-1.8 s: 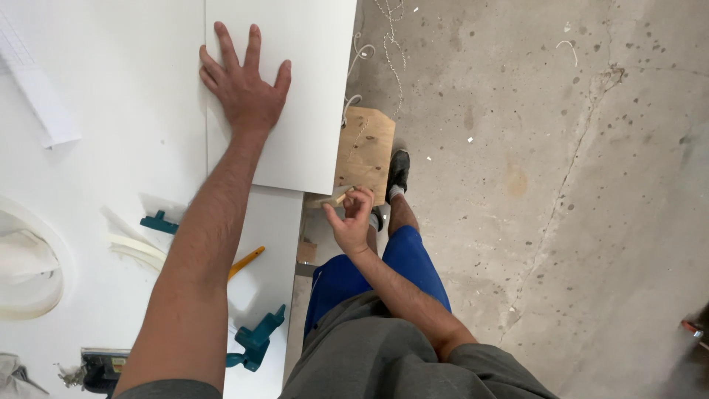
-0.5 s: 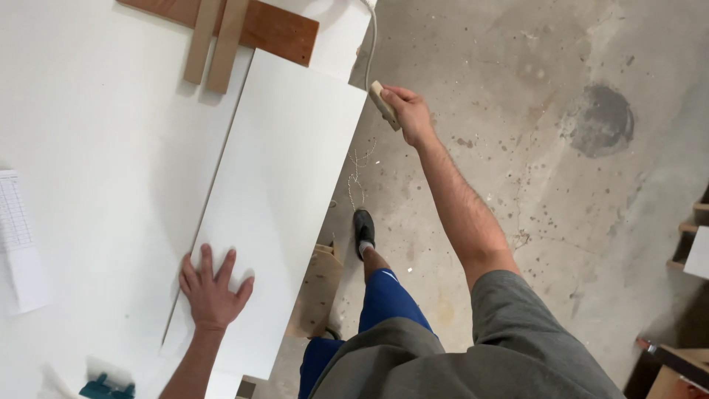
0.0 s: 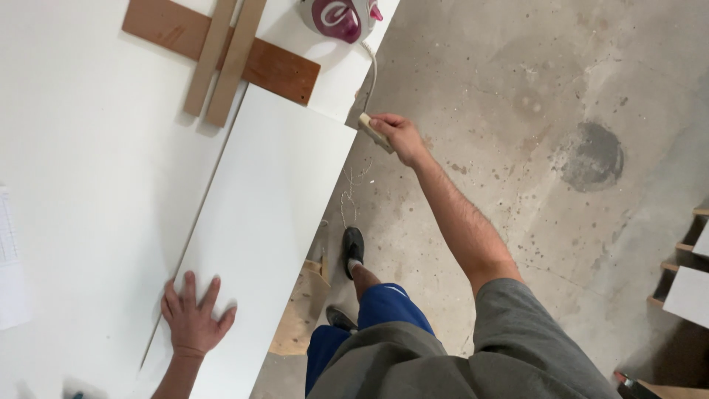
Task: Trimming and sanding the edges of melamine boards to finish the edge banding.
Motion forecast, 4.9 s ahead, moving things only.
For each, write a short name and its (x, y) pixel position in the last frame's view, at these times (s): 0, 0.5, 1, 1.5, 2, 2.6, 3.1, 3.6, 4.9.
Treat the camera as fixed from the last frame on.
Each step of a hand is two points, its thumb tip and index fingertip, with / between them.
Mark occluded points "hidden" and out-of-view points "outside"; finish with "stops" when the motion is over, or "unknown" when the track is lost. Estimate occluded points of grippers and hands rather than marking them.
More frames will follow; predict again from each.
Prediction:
wooden sanding block: (376, 133) (367, 135) (373, 134) (294, 195) (99, 313) stops
left hand: (233, 303)/(215, 277) (241, 307)/(221, 279) (242, 306)/(221, 279) (235, 303)/(213, 283) (268, 394)/(261, 390) (181, 360)/(174, 349) (196, 347)/(183, 337) (178, 353)/(167, 345) (230, 393)/(233, 388)
right hand: (372, 121)/(368, 119) (366, 128)/(361, 125) (368, 128)/(365, 125) (296, 213)/(300, 192) (115, 320)/(88, 313) (263, 298)/(252, 257) (269, 393)/(225, 373) (389, 123)/(385, 105) (354, 119)/(361, 124)

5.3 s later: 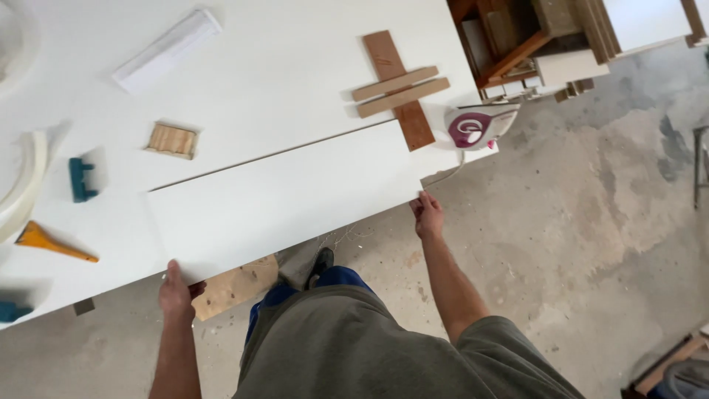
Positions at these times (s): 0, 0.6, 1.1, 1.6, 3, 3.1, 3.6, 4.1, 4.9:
long white melamine board: (290, 201) (289, 201) (281, 203) (255, 191) (274, 175) (275, 173) (273, 164) (233, 180) (262, 183)
wooden sanding block: (173, 140) (173, 140) (173, 140) (173, 140) (173, 140) (177, 134) (159, 95) (464, 128) (413, 131)
left hand: (169, 263)/(182, 275) (164, 261)/(178, 278) (113, 270)/(123, 269) (67, 227)/(80, 238) (295, 171)/(265, 165) (298, 168)/(268, 162) (298, 159)/(271, 155) (286, 172)/(251, 164) (333, 160)/(304, 158)
right hand: (422, 191)/(424, 192) (423, 191)/(432, 193) (434, 155)/(435, 148) (417, 121)/(424, 114) (201, 129)/(193, 108) (186, 141)/(181, 121) (140, 102)/(138, 82) (465, 133)/(472, 112) (430, 133)/(433, 116)

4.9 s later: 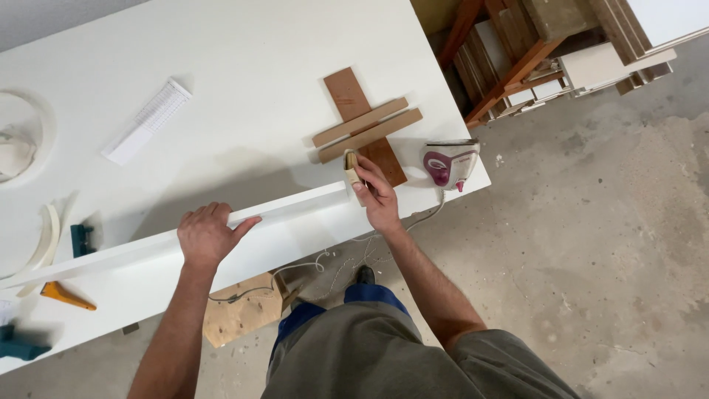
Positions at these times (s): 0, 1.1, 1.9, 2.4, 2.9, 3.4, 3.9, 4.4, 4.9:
long white melamine board: (188, 246) (177, 251) (187, 244) (199, 233) (185, 234) (180, 236) (175, 237) (134, 248) (121, 262)
wooden sanding block: (354, 177) (382, 197) (387, 185) outside (6, 280) (5, 287) (35, 281) (112, 196) (111, 190)
left hand: (256, 219)/(225, 220) (291, 207)/(287, 186) (291, 204)/(293, 196) (167, 241)/(139, 228) (174, 235)/(151, 226) (171, 237)/(150, 229) (168, 239)/(149, 229) (111, 255)/(87, 244) (23, 265)/(24, 257)
right hand: (355, 185)/(355, 167) (381, 204)/(384, 185) (390, 194)/(396, 171) outside outside/(4, 281) outside/(11, 288) (10, 284)/(28, 280) (116, 205)/(101, 194) (57, 281)/(68, 255)

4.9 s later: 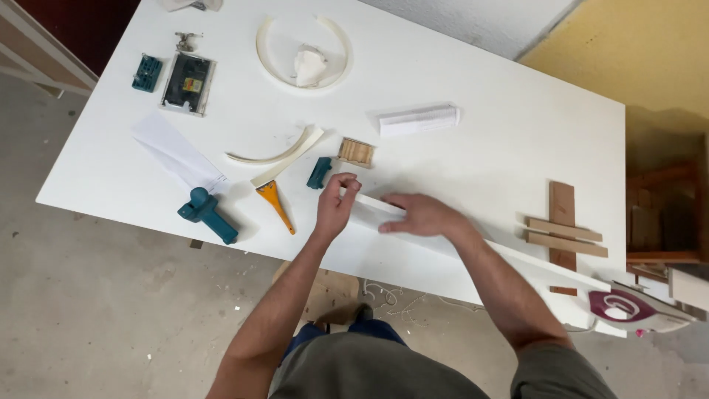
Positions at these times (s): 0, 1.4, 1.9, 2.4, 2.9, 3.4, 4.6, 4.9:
long white melamine board: (465, 244) (475, 235) (456, 228) (448, 221) (479, 250) stops
small metal blade: hidden hidden hidden hidden (431, 199) hidden (450, 257) (394, 234)
right hand: (384, 217)/(383, 198) (406, 219)/(417, 209) (397, 213)/(407, 200) (383, 188)/(396, 188) (410, 196)/(415, 190) (466, 246)/(472, 235) (433, 250)/(435, 252) (406, 255)/(407, 255)

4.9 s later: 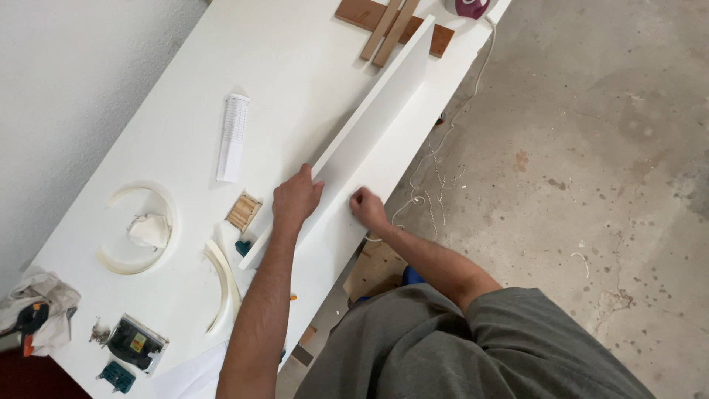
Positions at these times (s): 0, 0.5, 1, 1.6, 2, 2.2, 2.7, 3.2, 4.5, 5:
long white melamine board: (349, 144) (350, 151) (348, 163) (369, 189) (379, 192) (393, 169) (468, 179) (568, 155) outside outside
small metal blade: (316, 215) (245, 298) (142, 304) (142, 304) (142, 304) (142, 304) hidden hidden hidden hidden
left hand: (320, 185)/(310, 180) (312, 183)/(313, 176) (311, 179)/(314, 174) (372, 228)/(368, 205) (375, 270)/(372, 226) (313, 331)/(301, 307) (347, 306)/(360, 304) (415, 283)/(421, 280) outside outside
right hand: (351, 200)/(353, 198) (251, 301)/(257, 295) (282, 274)/(287, 278) (396, 166)/(399, 171) (417, 184)/(412, 185) (434, 176)/(425, 173) (541, 216)/(527, 183) outside outside outside

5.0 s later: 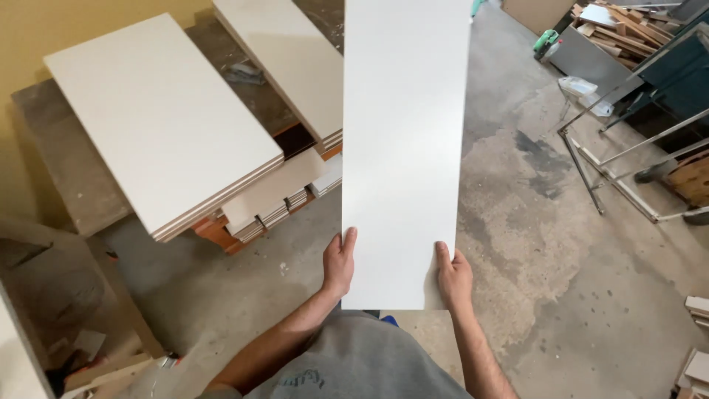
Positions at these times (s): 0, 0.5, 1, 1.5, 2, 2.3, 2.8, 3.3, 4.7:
long white melamine board: (401, 139) (401, 64) (386, 16) (379, 18) (377, 23) (378, 25) (378, 25) (378, 25) hidden
long white melamine board: (286, 58) (286, 58) (286, 58) (286, 58) (286, 58) (286, 58) (303, 65) (307, 56) (177, 327)
left hand: (353, 231)/(355, 248) (392, 122)/(393, 132) (388, 49)/(387, 67) (387, 41)/(384, 60) (383, 63)/(373, 68) (392, 55)/(375, 59) (323, 123)/(311, 136) (335, 107)/(325, 123) (389, 339)/outside
right hand: (442, 242)/(438, 256) (460, 96)/(462, 115) (439, 29)/(441, 47) (431, 24)/(430, 42) (432, 28)/(434, 47) (436, 25)/(442, 24) (368, 77)/(367, 88) (364, 52)/(369, 73) (333, 233)/(323, 226)

